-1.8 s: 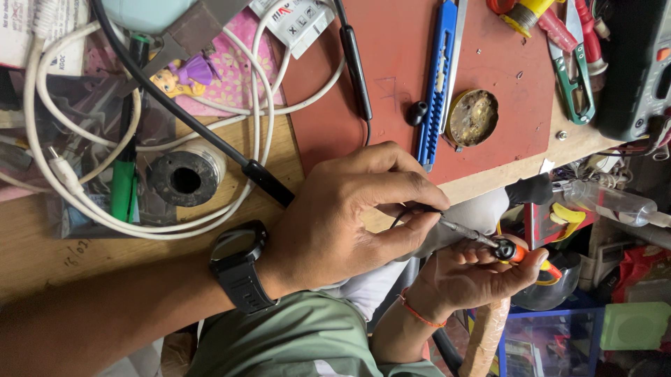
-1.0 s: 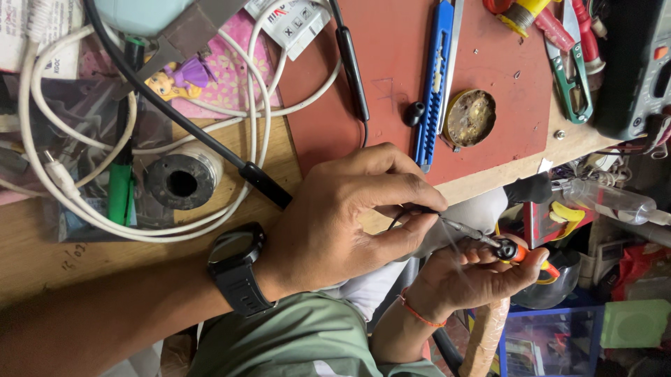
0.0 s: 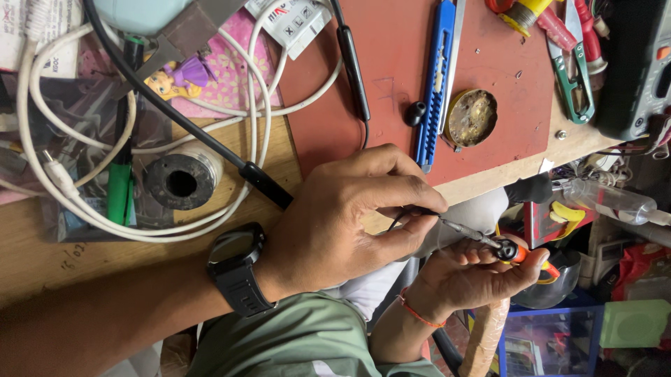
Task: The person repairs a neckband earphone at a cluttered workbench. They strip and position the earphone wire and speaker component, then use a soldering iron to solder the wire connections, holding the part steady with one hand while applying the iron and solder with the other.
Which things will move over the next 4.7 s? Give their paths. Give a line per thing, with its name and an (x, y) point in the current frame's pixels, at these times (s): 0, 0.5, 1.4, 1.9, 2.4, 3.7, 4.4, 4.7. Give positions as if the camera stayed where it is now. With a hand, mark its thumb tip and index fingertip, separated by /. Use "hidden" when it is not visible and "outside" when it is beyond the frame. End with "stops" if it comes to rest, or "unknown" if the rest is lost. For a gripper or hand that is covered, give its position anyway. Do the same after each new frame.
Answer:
orange and yellow soldering iron: (508, 251) (508, 252) (508, 252) (515, 252) (519, 252) (548, 139) (489, 216) (505, 221)
black neckband earphone: (354, 74) (354, 75) (353, 76) (353, 74) (354, 76) (362, 98) (355, 92) (354, 82)
small black earbud speaker: (415, 114) (415, 114) (415, 114) (415, 114) (415, 114) (415, 114) (401, 175) (400, 172)
left hand: (429, 224)/(441, 203) (429, 225)/(440, 205) (427, 226)/(438, 208) (428, 224)/(436, 206) (428, 231)/(444, 213) (399, 199)/(398, 163) (399, 196)/(399, 178) (411, 186)/(412, 168)
right hand: (548, 256)/(504, 256) (548, 256)/(506, 260) (548, 259)/(511, 247) (552, 264)/(504, 253) (549, 266)/(495, 257) (448, 144)/(509, 149) (400, 202)/(458, 227) (400, 199)/(474, 227)

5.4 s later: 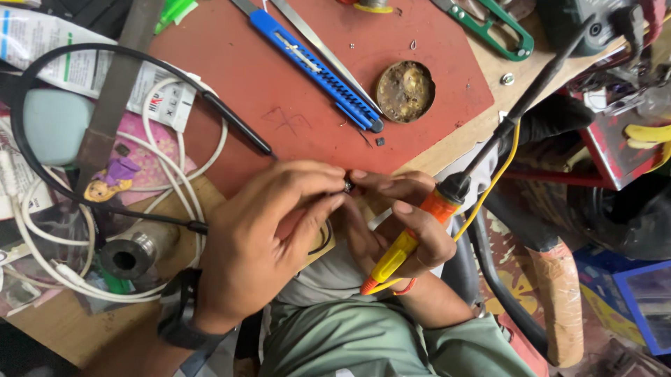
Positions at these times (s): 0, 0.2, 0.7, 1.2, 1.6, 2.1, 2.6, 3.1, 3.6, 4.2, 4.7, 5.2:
orange and yellow soldering iron: (448, 197) (445, 194) (438, 222) (417, 228) (455, 250) (444, 230) (513, 232) (495, 196) (552, 258) (504, 234) (493, 232) (488, 238)
black neckband earphone: (239, 124) (242, 124) (244, 128) (244, 129) (254, 132) (257, 135) (250, 132) (247, 132) stops
small black earbud speaker: (349, 183) (348, 185) (344, 192) (341, 195) (346, 194) stops
left hand: (334, 198)/(332, 180) (337, 196)/(335, 179) (336, 199)/(340, 182) (340, 213)/(349, 189) (337, 210)/(340, 193) (341, 212)/(344, 194) (339, 210)/(343, 195) (340, 211)/(340, 195) (333, 212)/(341, 193) (322, 221)/(340, 201) stops
right hand: (343, 200)/(400, 200) (341, 206)/(398, 199) (357, 215)/(398, 230) (369, 238)/(387, 248) (387, 238)/(420, 253) (401, 225)/(420, 238) (516, 266)/(525, 230) (503, 241)/(503, 192) (575, 314)/(582, 241) (585, 284)/(555, 217) (552, 270)/(535, 221) (551, 280)/(544, 231)

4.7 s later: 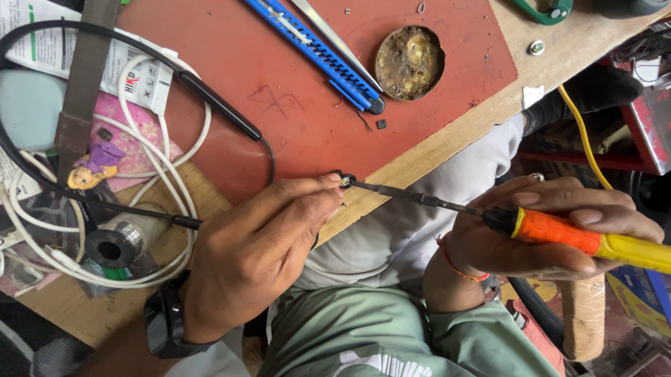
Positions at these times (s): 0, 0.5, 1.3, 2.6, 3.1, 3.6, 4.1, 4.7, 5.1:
orange and yellow soldering iron: (512, 222) (506, 227) (506, 239) (552, 276) (555, 268) (534, 271) (517, 270) (554, 262) (405, 208)
black neckband earphone: (220, 106) (220, 105) (221, 105) (228, 106) (244, 105) (241, 104) (245, 102) (249, 106) (249, 107)
left hand: (315, 212)/(332, 196) (317, 211)/(332, 194) (321, 207)/(335, 193) (334, 200)/(339, 172) (347, 191)/(348, 169) (346, 188)/(351, 169) (341, 185)/(349, 170) (346, 183)/(347, 188) (344, 183)/(349, 184)
right hand: (578, 267)/(562, 211) (576, 275)/(572, 221) (593, 290)/(532, 210) (598, 335)/(588, 256) (616, 324)/(583, 256) (562, 277)/(580, 261) (575, 310)/(545, 264) (557, 254)/(550, 226) (380, 224)/(387, 218)

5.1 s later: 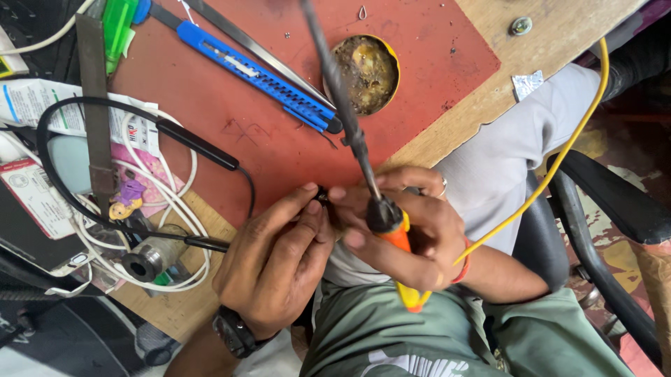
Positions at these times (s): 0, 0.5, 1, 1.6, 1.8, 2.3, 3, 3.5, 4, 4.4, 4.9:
orange and yellow soldering iron: (387, 222) (396, 207) (426, 228) (473, 257) (515, 279) (494, 270) (476, 269) stops
left hand: (315, 202)/(311, 206) (303, 210)/(316, 197) (311, 213)/(315, 192) (317, 208)/(314, 192) (319, 202)/(316, 187) (320, 205)/(314, 189) (322, 207)/(316, 192) stops
right hand: (363, 239)/(361, 237) (348, 201)/(366, 224) (352, 210)/(397, 240) (441, 273)/(488, 247) (525, 319)/(537, 264) (522, 321)/(523, 257) (505, 320)/(506, 257) (504, 321)/(503, 257) (507, 321)/(506, 258) stops

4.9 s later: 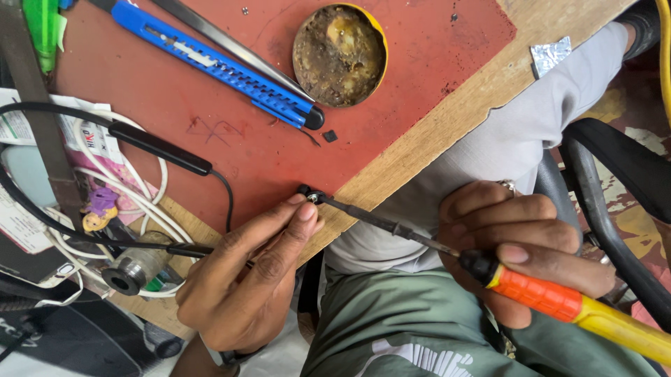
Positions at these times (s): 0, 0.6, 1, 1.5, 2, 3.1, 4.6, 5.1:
orange and yellow soldering iron: (486, 270) (492, 271) (542, 263) (630, 245) (460, 241) (403, 206) (528, 311) (542, 362)
black neckband earphone: (160, 148) (161, 148) (162, 148) (164, 149) (160, 146) (136, 176) (170, 211) (170, 211)
small black earbud speaker: (311, 195) (313, 194) (315, 196) (314, 196) (316, 200) (285, 204) (289, 228) (289, 228)
metal tweezers: (225, 43) (225, 43) (225, 43) (225, 43) (225, 43) (225, 43) (251, 74) (281, 153)
left hand: (309, 214)/(300, 203) (307, 217)/(300, 205) (305, 213)/(294, 196) (296, 221)/(304, 192) (302, 227)/(293, 193) (271, 228)/(248, 218) (139, 113)/(148, 77) (133, 286)/(134, 262)
right hand: (522, 333)/(526, 259) (527, 332)/(526, 256) (573, 316)/(566, 247) (620, 304)/(623, 225) (414, 269)/(390, 240) (337, 198)/(354, 242) (407, 257)/(464, 359) (370, 278)/outside

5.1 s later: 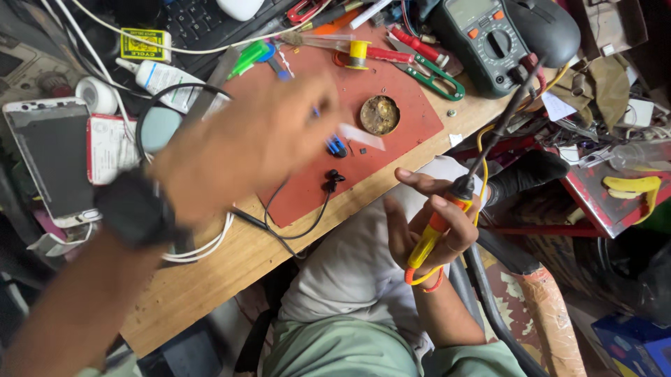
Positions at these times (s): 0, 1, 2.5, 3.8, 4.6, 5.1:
orange and yellow soldering iron: (459, 197) (388, 188) (400, 172) (403, 174) (400, 175) (392, 180)
black neckband earphone: (275, 194) (275, 194) (296, 114) (300, 115) (301, 119) (306, 119)
small black earbud speaker: (334, 177) (327, 171) (342, 161) stops
metal tweezers: (351, 132) (292, 221) (288, 229) (293, 235) (286, 231) (280, 206)
left hand: (311, 133)/(336, 113) (301, 206)/(314, 181) (332, 182)/(327, 170) (332, 187)/(323, 175) (329, 195)/(317, 181) (327, 180)/(314, 163)
right hand: (381, 198)/(436, 201) (346, 191)/(366, 190) (339, 182)/(382, 163) (333, 168)/(386, 165) (337, 169)/(386, 167) (333, 175)/(376, 170)

